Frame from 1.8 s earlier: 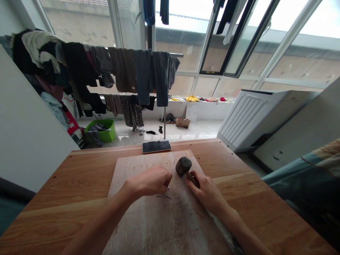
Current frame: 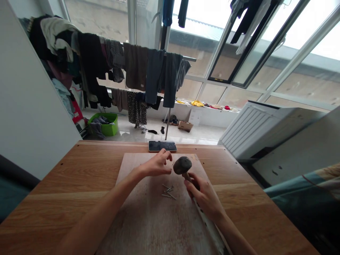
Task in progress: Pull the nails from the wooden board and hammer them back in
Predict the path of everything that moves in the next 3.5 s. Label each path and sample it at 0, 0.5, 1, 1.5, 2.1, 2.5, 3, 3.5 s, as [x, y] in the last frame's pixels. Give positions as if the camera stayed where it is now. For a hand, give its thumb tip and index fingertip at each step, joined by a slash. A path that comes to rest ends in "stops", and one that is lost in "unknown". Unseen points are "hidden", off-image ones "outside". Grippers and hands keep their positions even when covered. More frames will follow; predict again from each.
black rubber mallet: [186, 176] [186, 179] [186, 178] [186, 178] [179, 166] [181, 176] [184, 178] [183, 178]
small steel nail: hidden [169, 182] [163, 164] [162, 163] [161, 164] [160, 164] [159, 165] hidden
left hand: [169, 172]/[172, 163] [163, 186]/[162, 186] [162, 165]/[166, 167] [165, 164]/[169, 163] [166, 164]/[168, 165] [167, 164]/[166, 160] [173, 192]/[171, 193] [160, 160]/[160, 158]
right hand: [184, 179]/[181, 179] [184, 181]/[181, 182] [184, 181]/[181, 184] [184, 181]/[181, 182] [177, 169]/[174, 169] [181, 182]/[177, 180] [183, 183]/[179, 184] [183, 183]/[179, 185]

